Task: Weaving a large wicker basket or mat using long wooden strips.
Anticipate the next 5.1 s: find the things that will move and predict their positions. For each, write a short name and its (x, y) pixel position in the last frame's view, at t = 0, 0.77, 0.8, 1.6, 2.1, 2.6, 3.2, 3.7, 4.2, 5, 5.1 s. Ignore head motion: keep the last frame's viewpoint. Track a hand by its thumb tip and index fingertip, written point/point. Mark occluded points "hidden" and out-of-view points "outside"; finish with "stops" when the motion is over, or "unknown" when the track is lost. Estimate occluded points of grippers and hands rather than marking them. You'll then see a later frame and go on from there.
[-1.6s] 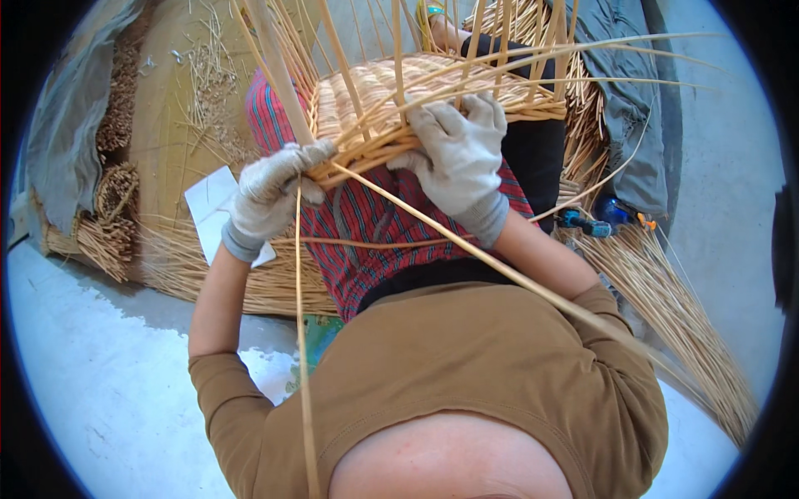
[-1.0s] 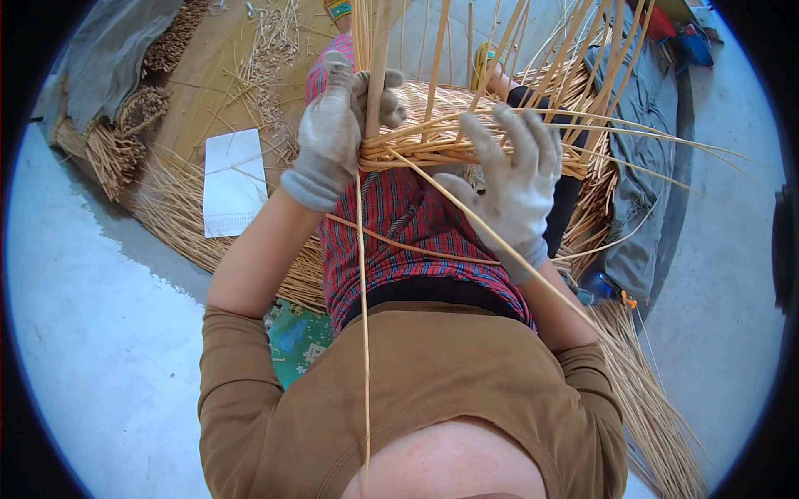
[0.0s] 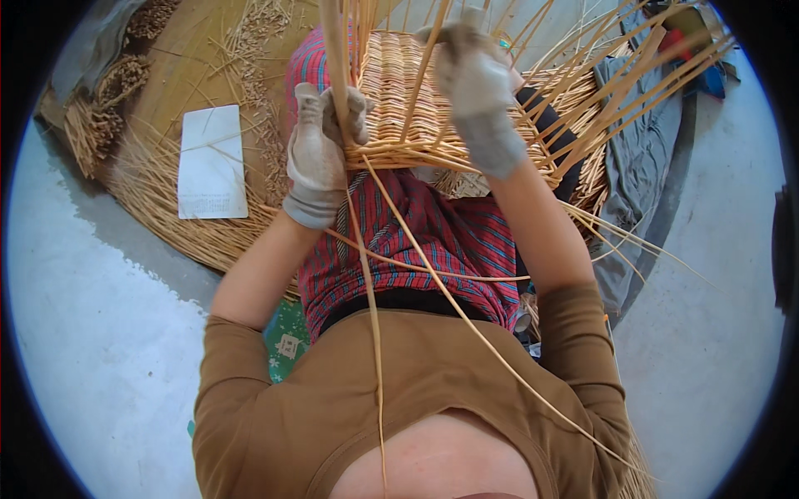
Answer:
partly woven wicker basket: (431, 106) (415, 104) (418, 104) (419, 105) (422, 101) (416, 104) (427, 103) (452, 117) (456, 113) (447, 119) (445, 118)
left hand: (299, 88)/(358, 102) (345, 135)/(351, 84) (355, 149)/(356, 90) (372, 145)/(378, 111) (403, 143)/(430, 111) (281, 93)/(316, 82) (242, 88)/(336, 103) (411, 110)/(473, 93) (411, 145)/(421, 78) (428, 91)/(495, 76) (420, 78)/(480, 55)
right hand: (434, 44)/(423, 35) outside/(375, 4) outside/(377, 2) outside outside (471, 164)/(454, 164) (505, 169)/(488, 179) (538, 183)/(525, 175) (510, 36)/(523, 1) (431, 160)/(469, 101) (437, 158)/(468, 106)

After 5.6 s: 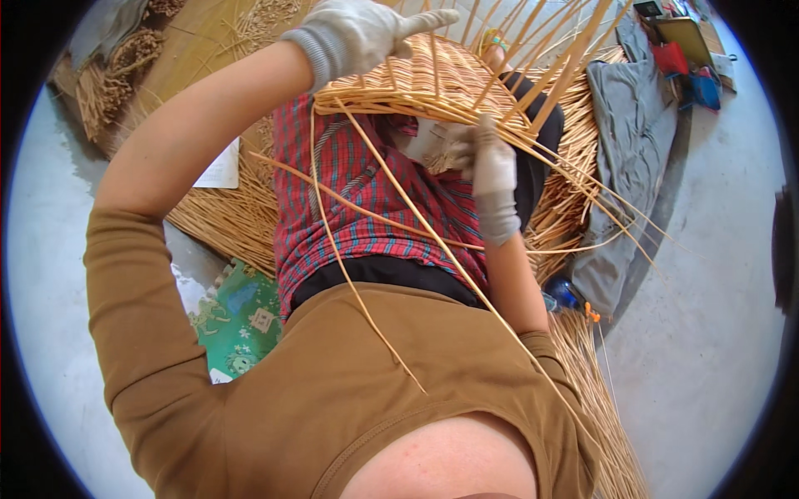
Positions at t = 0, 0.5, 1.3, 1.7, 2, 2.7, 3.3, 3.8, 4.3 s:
partly woven wicker basket: (418, 77) (414, 78) (418, 73) (406, 69) (403, 72) (403, 70) (415, 67) (424, 68) (423, 67)
left hand: (391, 56)/(441, 10) (388, 68)/(444, 17) (378, 52)/outside (248, 45)/(331, 59) (239, 46)/(322, 62) (322, 135)/(339, 91) (317, 118)/(326, 77) (444, 117)/(461, 98) (444, 102)/(452, 85)
right hand: (472, 118)/(457, 129) (528, 110)/(516, 114) (444, 132)/(488, 66) (495, 139)/(486, 119) (501, 143)/(492, 125) (458, 135)/(509, 92) (452, 134)/(492, 74) (489, 133)/(475, 133) (530, 27)/outside

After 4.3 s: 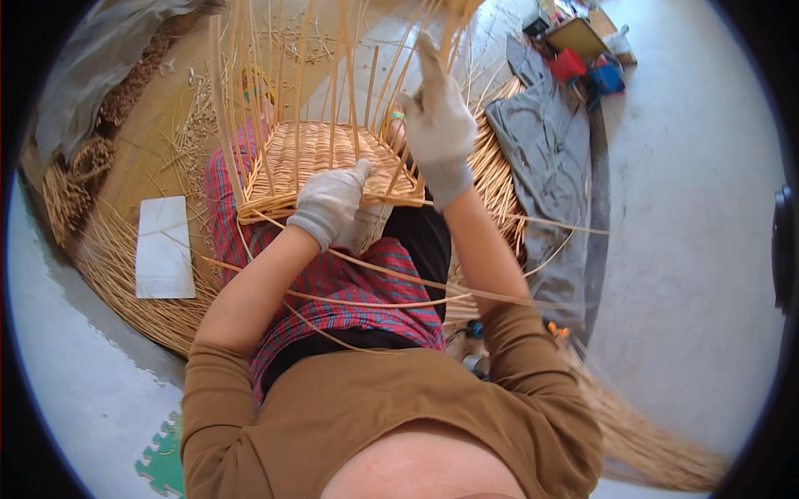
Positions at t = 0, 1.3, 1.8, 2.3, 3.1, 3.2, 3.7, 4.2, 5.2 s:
partly woven wicker basket: (327, 160) (330, 160) (329, 162) (333, 162) (325, 155) (314, 156) (319, 157) (333, 149) (359, 148)
left hand: (354, 185)/(358, 168) (381, 199)/(390, 170) (380, 202)/(388, 177) (385, 203)/(392, 184) (370, 190)/(379, 140) (362, 194)/(373, 147) (347, 201)/(360, 170) (388, 197)/(390, 169) (329, 280)/(318, 257)
right hand: (407, 99)/(429, 48) (447, 154)/(460, 156) (486, 141)/(467, 138) (457, 207)/(436, 214) (373, 82)/(390, 6) (356, 101)/(378, 24) (391, 202)/(400, 174) (423, 202)/(412, 192) (418, 196)/(422, 170)

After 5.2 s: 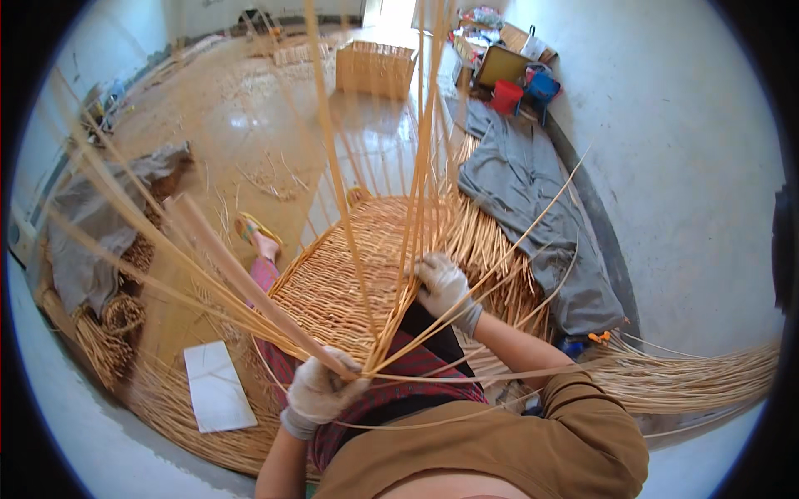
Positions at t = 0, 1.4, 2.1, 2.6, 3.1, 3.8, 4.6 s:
partly woven wicker basket: (352, 272) (326, 246) (332, 246) (325, 248) (329, 244) (319, 248) (310, 251)
left hand: (364, 380)/(349, 364) (279, 291)/(270, 291) (282, 298)/(276, 293) (276, 294)/(270, 291) (280, 292)/(274, 289) (292, 288)/(272, 292) (275, 273)/(259, 289)
right hand: (417, 289)/(410, 268) (246, 231)/(231, 210) (210, 212)/(210, 205) (359, 252)/(364, 259) (281, 278)/(291, 272) (323, 235)/(329, 225) (315, 256)/(309, 233)

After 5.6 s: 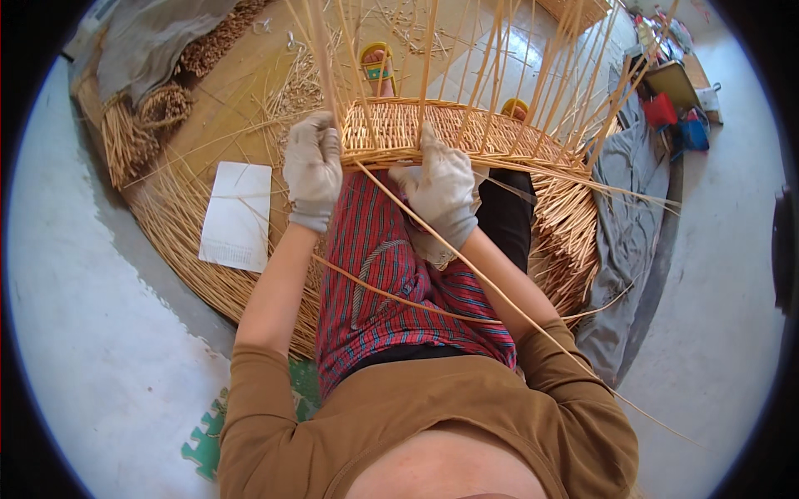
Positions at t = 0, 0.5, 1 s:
left hand: (341, 125)/(332, 112) (395, 142)/(411, 128) (390, 139)/(411, 123)
right hand: (395, 169)/(431, 123) (482, 143)/(497, 137) (426, 65)/(416, 23)

